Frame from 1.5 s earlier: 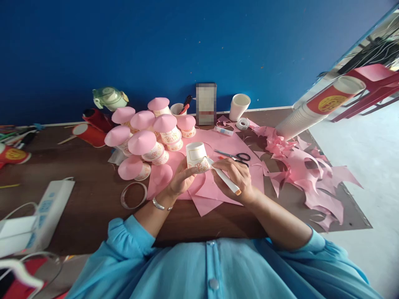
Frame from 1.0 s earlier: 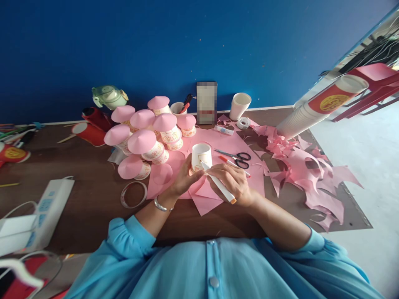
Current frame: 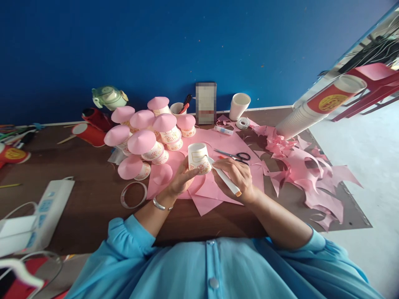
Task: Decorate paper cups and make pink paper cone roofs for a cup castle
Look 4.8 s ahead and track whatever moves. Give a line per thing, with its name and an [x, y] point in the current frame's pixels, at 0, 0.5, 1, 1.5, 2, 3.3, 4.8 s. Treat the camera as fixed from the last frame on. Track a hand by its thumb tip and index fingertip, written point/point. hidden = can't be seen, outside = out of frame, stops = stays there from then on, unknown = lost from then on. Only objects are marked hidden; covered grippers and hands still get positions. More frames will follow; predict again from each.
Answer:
white marker with orange end: [226, 179] [226, 178] [227, 181] [226, 180] [225, 181] [226, 182] [219, 159]
left hand: [203, 168]/[204, 157] [202, 167]/[204, 155] [206, 169]/[207, 156] [207, 170]/[208, 158] [206, 169]/[206, 156] [201, 166]/[201, 150] [186, 161]/[203, 155]
right hand: [216, 171]/[211, 168] [217, 170]/[212, 167] [216, 173]/[212, 169] [216, 172]/[211, 168] [215, 174]/[210, 171] [215, 173]/[211, 168] [200, 177]/[211, 148]

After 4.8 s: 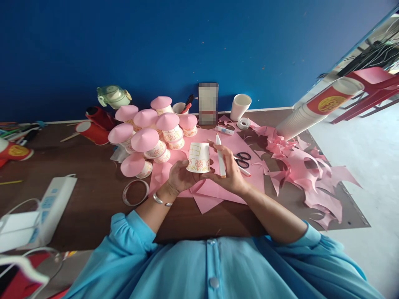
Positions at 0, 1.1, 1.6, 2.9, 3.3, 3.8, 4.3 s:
white patterned paper cup: [199, 158] hidden [210, 155] [203, 154] [202, 154] [204, 158] [200, 154]
right hand: [202, 175]/[214, 147] [209, 163]/[217, 141] [210, 166]/[214, 144] [207, 169]/[211, 148] [209, 164]/[212, 146] [211, 161]/[211, 146] [215, 159]/[213, 144]

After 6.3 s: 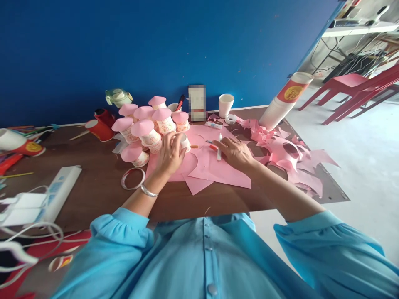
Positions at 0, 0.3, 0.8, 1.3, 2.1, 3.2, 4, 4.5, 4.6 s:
white marker with orange end: [219, 149] [229, 139] [229, 142] [225, 147] [220, 133] [230, 135] stops
orange-tipped marker cap: [195, 147] [198, 146] [203, 144] [208, 148] [212, 129] [219, 135] stops
left hand: [186, 147]/[185, 135] [191, 151]/[197, 151] [202, 146]/[204, 146] [207, 150]/[208, 149] [202, 157]/[203, 148] [191, 179]/[195, 177] [159, 171]/[158, 160] [160, 169]/[163, 158] [161, 169]/[163, 159]
right hand: [222, 148]/[214, 142] [221, 138]/[217, 134] [225, 140]/[223, 143] [218, 145]/[217, 148] [228, 139]/[227, 138] [213, 167]/[209, 156] [218, 172]/[207, 164] [223, 182]/[211, 174] [228, 178]/[215, 172]

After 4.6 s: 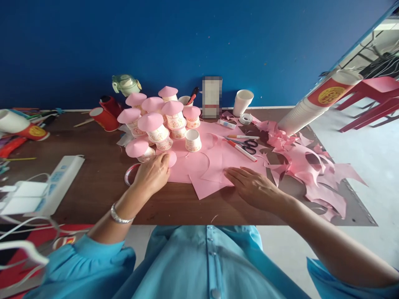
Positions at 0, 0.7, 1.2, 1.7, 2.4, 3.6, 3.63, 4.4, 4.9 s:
small white glue tube: [228, 124] [228, 124] [228, 124] [228, 124] [228, 124] [228, 124] [228, 124] [225, 122] [222, 139]
left hand: [166, 167]/[169, 156] [178, 174]/[182, 166] [183, 180]/[187, 175] [183, 179]/[187, 173] [183, 172]/[187, 167] [186, 172]/[189, 172] [186, 172]/[189, 172] [185, 171]/[187, 173] [185, 171]/[189, 169]
right hand: [238, 184]/[224, 176] [224, 186]/[216, 171] [210, 176]/[209, 152] [215, 167]/[212, 149] [215, 171]/[208, 161] [200, 149]/[200, 135] [201, 148]/[200, 135] [232, 124]/[228, 122] [225, 143]/[220, 146]

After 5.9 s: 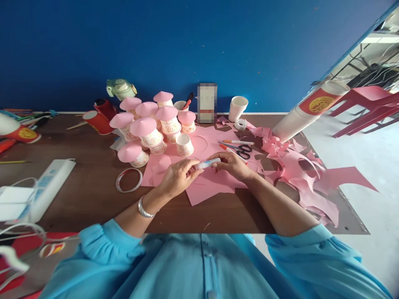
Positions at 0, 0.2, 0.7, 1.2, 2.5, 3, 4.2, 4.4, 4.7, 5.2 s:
small white glue tube: [209, 163] [209, 162] [222, 149] [227, 142] [210, 158] [210, 160] [209, 160] [210, 161] [214, 155] [226, 148]
left hand: [202, 170]/[200, 164] [201, 169]/[199, 164] [193, 164]/[194, 160] [212, 162]/[212, 162] [206, 162]/[206, 161] [206, 164]/[206, 162] [207, 164]/[206, 161] [207, 164]/[206, 162] [209, 165]/[203, 148] [189, 151]/[178, 134]
right hand: [211, 166]/[207, 162] [211, 165]/[207, 162] [226, 150]/[223, 147] [232, 141]/[229, 144] [219, 151]/[223, 166] [219, 153]/[222, 167] [217, 157]/[215, 169] [218, 154]/[218, 172] [220, 156]/[217, 154] [227, 146]/[224, 146]

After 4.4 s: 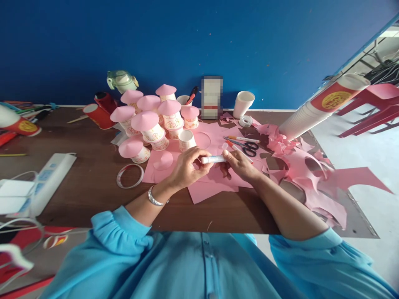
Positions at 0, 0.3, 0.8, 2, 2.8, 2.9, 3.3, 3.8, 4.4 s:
white patterned paper cup: [186, 140] [186, 140] [186, 141] [210, 164] [210, 164] [210, 164] [212, 165] [214, 166] [216, 165]
small white glue tube: [214, 159] [219, 152] [232, 146] [231, 153] stops
left hand: [211, 161]/[210, 159] [213, 162]/[207, 145] [192, 148]/[180, 130] [217, 173]/[212, 158] [217, 173]/[212, 159] [218, 173]/[212, 159] [218, 176]/[214, 158] [219, 177]/[214, 158] [220, 175]/[218, 158]
right hand: [223, 151]/[221, 170] [225, 153]/[221, 151] [233, 143]/[229, 143] [220, 155]/[225, 155] stops

